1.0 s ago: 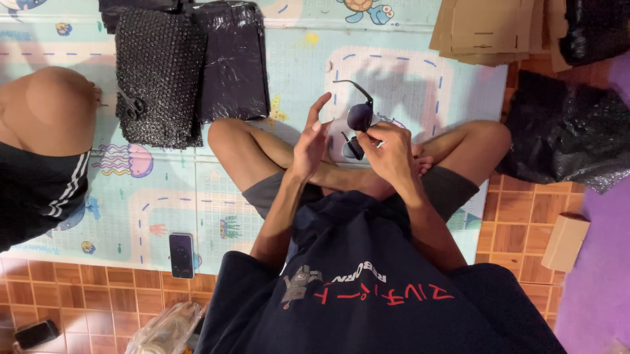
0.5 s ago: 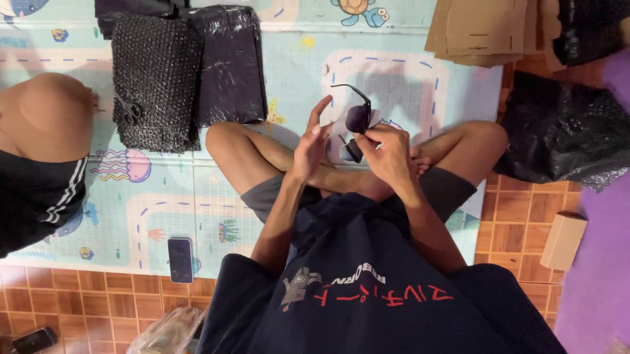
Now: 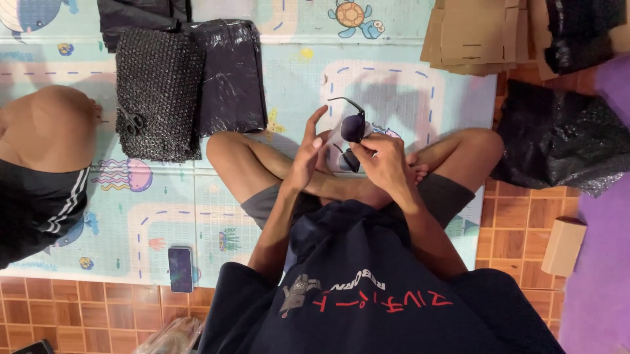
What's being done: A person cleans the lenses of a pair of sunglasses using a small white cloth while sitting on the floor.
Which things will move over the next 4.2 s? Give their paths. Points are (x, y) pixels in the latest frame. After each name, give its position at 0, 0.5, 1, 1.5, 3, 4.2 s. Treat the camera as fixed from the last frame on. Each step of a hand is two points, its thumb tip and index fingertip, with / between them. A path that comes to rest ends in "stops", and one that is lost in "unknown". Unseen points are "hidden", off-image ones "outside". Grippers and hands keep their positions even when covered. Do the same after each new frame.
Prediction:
black sunglasses: (353, 139) (350, 147) (347, 149) (351, 148) (346, 147) (346, 149)
small white cloth: (338, 143) (333, 138) (331, 142) (334, 143) (327, 133) (324, 142)
left hand: (318, 142)/(326, 104) (329, 147)/(328, 101) (320, 151)/(327, 103) (302, 139)/(328, 104) (304, 124)/(323, 109) (290, 130)/(309, 117)

